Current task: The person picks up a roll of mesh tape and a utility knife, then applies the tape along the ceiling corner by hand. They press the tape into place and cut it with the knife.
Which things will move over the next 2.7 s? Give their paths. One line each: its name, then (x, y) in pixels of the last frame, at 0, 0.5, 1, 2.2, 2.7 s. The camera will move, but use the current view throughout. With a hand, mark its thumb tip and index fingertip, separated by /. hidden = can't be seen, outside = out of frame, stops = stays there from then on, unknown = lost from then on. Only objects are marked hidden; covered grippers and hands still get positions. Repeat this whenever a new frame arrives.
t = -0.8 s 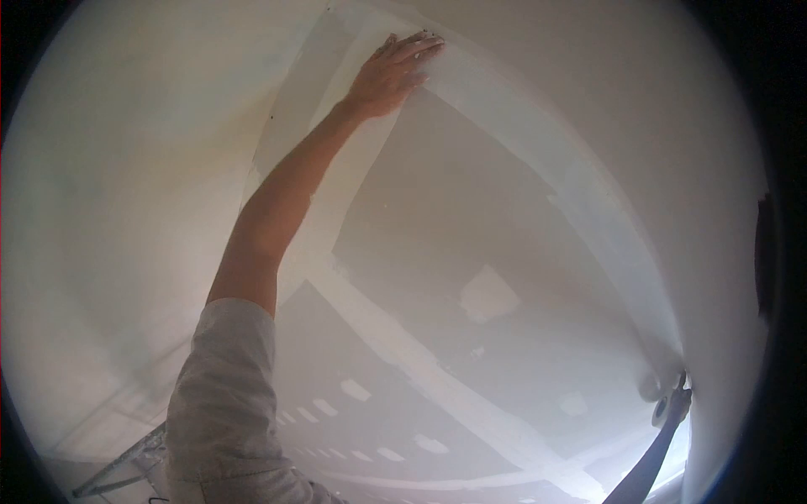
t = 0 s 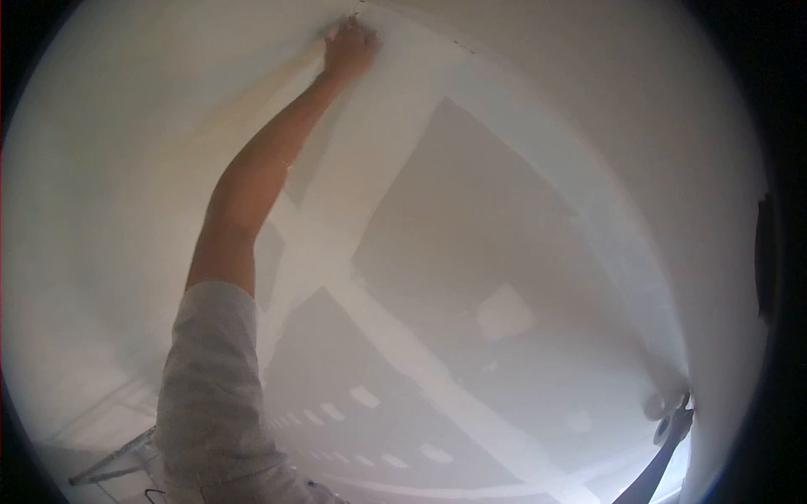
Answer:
left hand: (371, 30)/(353, 12) (423, 35)/(393, 12) (437, 43)/(409, 16) (628, 234)/(615, 184) (666, 336)/(670, 296)
right hand: (683, 404)/(694, 389) (686, 393)/(688, 405) (687, 386)/(689, 403) (688, 388)/(686, 405) (689, 389)/(693, 402)

